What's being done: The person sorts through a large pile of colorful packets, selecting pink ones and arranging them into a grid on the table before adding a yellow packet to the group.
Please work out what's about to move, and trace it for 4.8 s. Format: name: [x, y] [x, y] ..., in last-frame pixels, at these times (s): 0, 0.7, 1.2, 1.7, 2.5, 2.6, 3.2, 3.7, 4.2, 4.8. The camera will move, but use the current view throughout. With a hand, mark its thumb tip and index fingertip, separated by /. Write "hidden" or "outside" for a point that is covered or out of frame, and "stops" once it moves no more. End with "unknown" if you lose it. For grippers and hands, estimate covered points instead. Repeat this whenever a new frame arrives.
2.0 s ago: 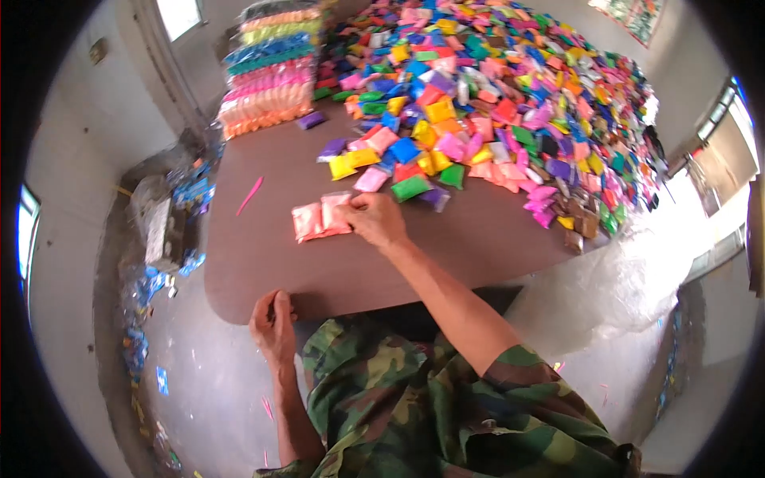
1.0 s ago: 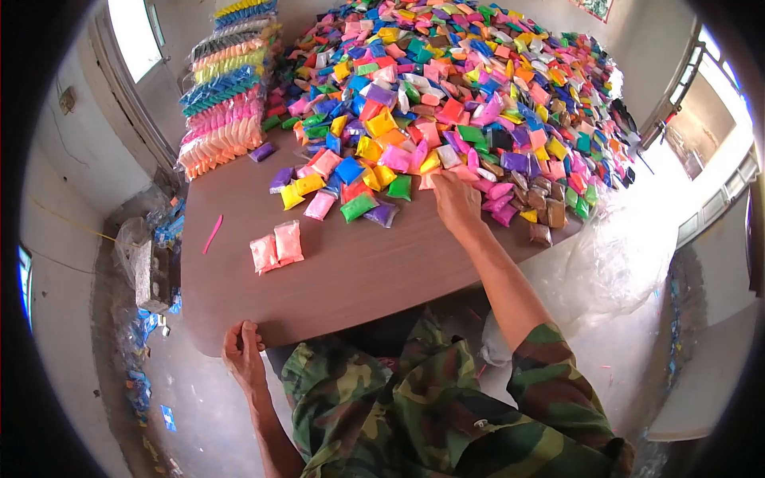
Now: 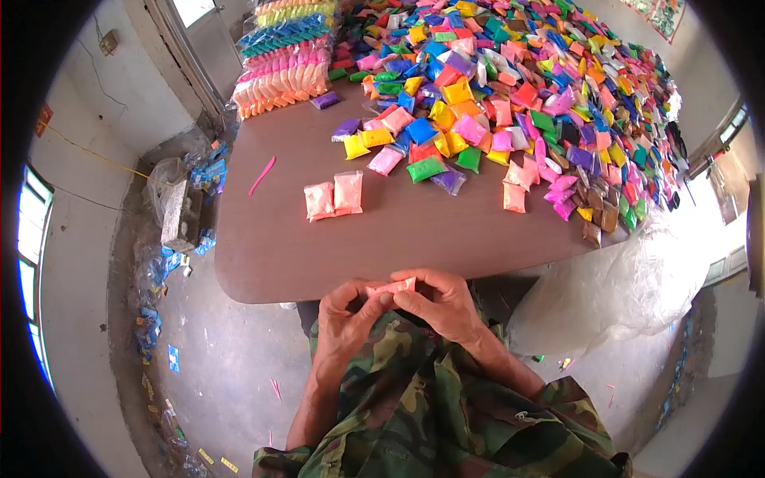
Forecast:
salmon-pink packet: [392, 288] [387, 304] [385, 297] [391, 251] [374, 192] stops
salmon-pink packet: [514, 197] [514, 197] [514, 197] [514, 197] [514, 197] [514, 197] [514, 197] [476, 229] [399, 304] [389, 311]
left hand: [386, 296]/[384, 289] [362, 284]/[370, 300] [368, 297]/[366, 294] [321, 278]/[326, 275] [308, 276]/[311, 273] [308, 276]/[312, 272] [308, 276]/[312, 272] [329, 279]/[326, 274] [406, 308]/[407, 309] [373, 300]/[377, 316]
right hand: [401, 295]/[393, 279] [389, 301]/[386, 296] [392, 298]/[388, 291] [405, 249]/[401, 253] [379, 191]/[390, 190] [378, 192]/[389, 189] [474, 203]/[484, 192] [500, 233]/[487, 241] [407, 312]/[396, 294] [392, 318]/[386, 308]

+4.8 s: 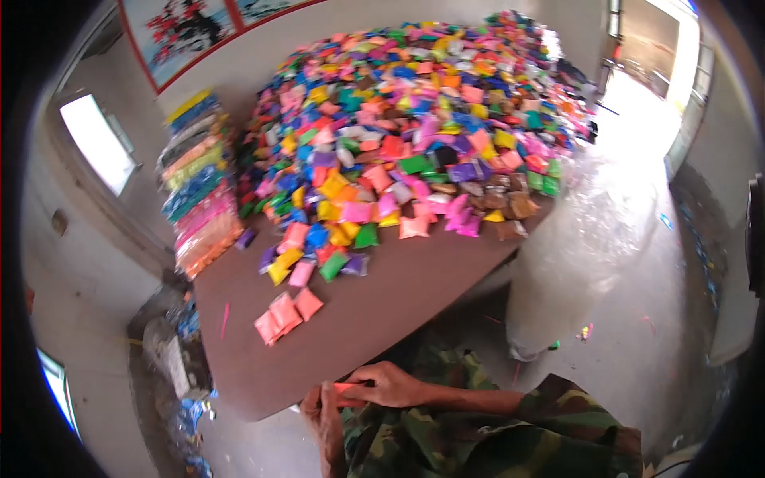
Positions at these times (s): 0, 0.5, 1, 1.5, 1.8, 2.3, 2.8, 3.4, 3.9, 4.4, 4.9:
salmon-pink packet: [345, 390] [345, 384] [343, 392] [342, 404] [344, 385] [342, 386] [342, 374] [347, 330] [308, 298] [304, 301] [300, 303]
left hand: [324, 387]/[335, 397] [321, 390]/[335, 395] [312, 391]/[327, 396] [315, 388]/[331, 405] [316, 389]/[333, 396] [314, 389]/[330, 396] [343, 392]/[334, 380] [312, 394]/[308, 385] [300, 392]/[303, 389] [303, 393]/[307, 391] [285, 328]/[267, 308]
right hand: [346, 394]/[345, 388] [348, 384]/[358, 399] [343, 394]/[347, 401] [343, 409]/[356, 410] [347, 392]/[355, 397] [351, 392]/[351, 397] [350, 381]/[345, 375] [349, 333]/[350, 332] [305, 293]/[310, 285] [301, 298]/[305, 290] [302, 315]/[292, 303]

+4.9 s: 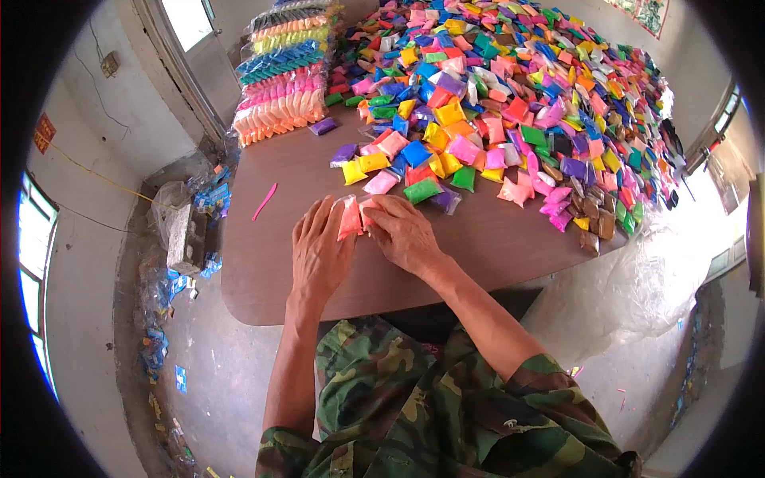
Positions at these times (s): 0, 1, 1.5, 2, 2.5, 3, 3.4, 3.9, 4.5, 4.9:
salmon-pink packet: [513, 192] [513, 192] [505, 193] [382, 318] [382, 331] [377, 327] [390, 330] [388, 332] [384, 345] [386, 347]
left hand: [349, 235]/[340, 205] [349, 247]/[339, 216] [358, 308]/[344, 287] [394, 317]/[392, 310] [361, 307]/[378, 324] [383, 325]/[381, 324] [389, 332]/[388, 329] [382, 331]/[384, 329] [371, 323]/[377, 330] [372, 328]/[376, 330]
right hand: [373, 229]/[369, 211] [400, 224]/[400, 205] [509, 204]/[512, 189] [403, 320]/[389, 311] [390, 335]/[387, 343] [397, 325]/[392, 319] [396, 329]/[399, 326] [395, 327]/[392, 328] stops

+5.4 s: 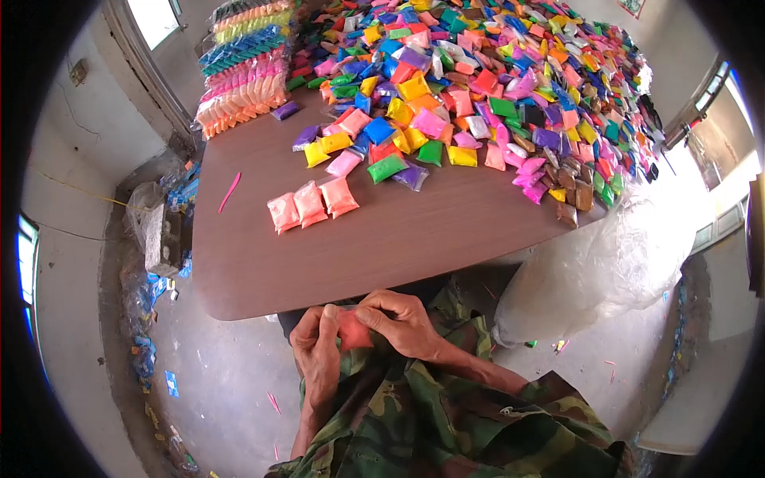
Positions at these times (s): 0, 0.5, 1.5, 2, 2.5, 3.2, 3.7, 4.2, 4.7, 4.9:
salmon-pink packet: [354, 330] [367, 310] [371, 300] [370, 307] [364, 314] [290, 258] [293, 246] stops
left hand: [328, 309]/[342, 321] [366, 320]/[362, 314] [371, 322]/[371, 316] [373, 332]/[371, 317] [362, 318]/[366, 314] [309, 270]/[287, 255] [313, 263]/[293, 244] [310, 265]/[295, 247] [302, 264]/[281, 246] [314, 275]/[296, 257]
right hand: [359, 313]/[357, 315] [380, 292]/[372, 298] [387, 282]/[375, 290] [386, 285]/[376, 293] [382, 295]/[373, 302] [409, 269]/[398, 276] [411, 268]/[402, 275] [490, 171]/[496, 155] [471, 168]/[472, 157] [468, 181]/[471, 169]

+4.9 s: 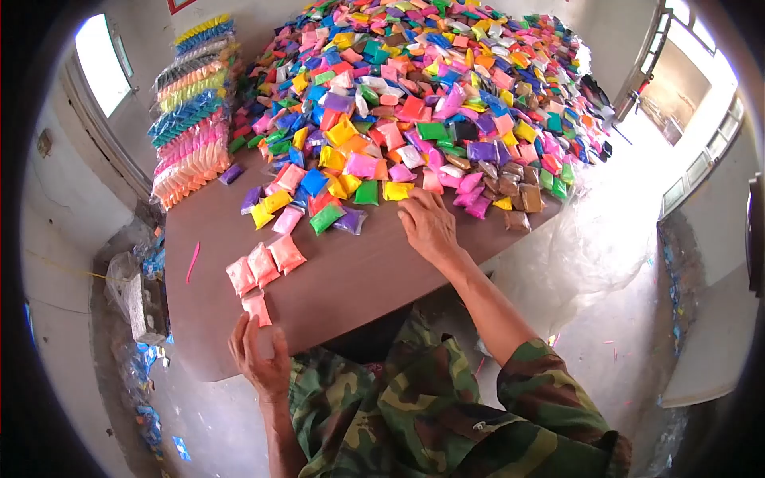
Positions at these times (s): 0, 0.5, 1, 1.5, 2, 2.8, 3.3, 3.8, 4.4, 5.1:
yellow packet: [398, 190] [387, 214] [338, 350] [334, 350] [341, 360] [341, 339] [389, 251] [398, 215] [397, 202] [397, 202]
left hand: [274, 332]/[255, 317] [307, 345]/[289, 329] [324, 348]/[324, 348] [302, 350]/[310, 344] [322, 356]/[326, 356] [340, 352]/[338, 350] [337, 322]/[337, 323] [337, 312]/[336, 312] [341, 314]/[338, 313] [342, 311]/[336, 306]
right hand: [404, 215]/[404, 202] [398, 216]/[399, 207] [336, 356]/[332, 349] [334, 351]/[330, 347] [336, 344]/[330, 343] [346, 319]/[337, 322] [397, 235]/[393, 236] [412, 199]/[414, 202] [416, 201]/[420, 194] [425, 210]/[426, 205]

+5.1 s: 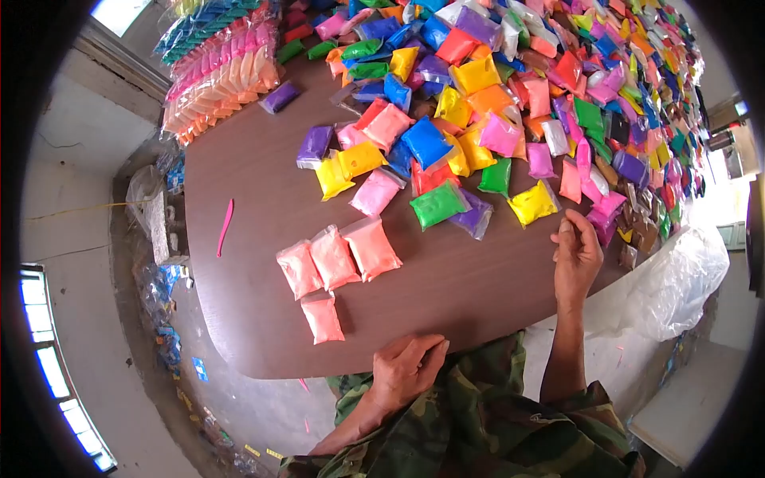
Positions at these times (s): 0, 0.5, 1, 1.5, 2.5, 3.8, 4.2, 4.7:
salmon-pink packet: [570, 182] [570, 182] [573, 211] [430, 324] [431, 352] [414, 317] [395, 317] [322, 322]
left hand: [443, 344]/[437, 340] [441, 343]/[438, 342] [443, 345]/[435, 336] [427, 329]/[424, 331] [425, 337]/[423, 338] [423, 349]/[409, 342] [350, 358]/[340, 358] [320, 346]/[303, 335]
right hand: [561, 227]/[562, 217] [572, 211]/[584, 196] [589, 234]/[579, 234] [463, 320]/[451, 312] [435, 352]/[435, 340] [431, 332]/[420, 320] [405, 329]/[402, 320] [335, 333]/[344, 324]

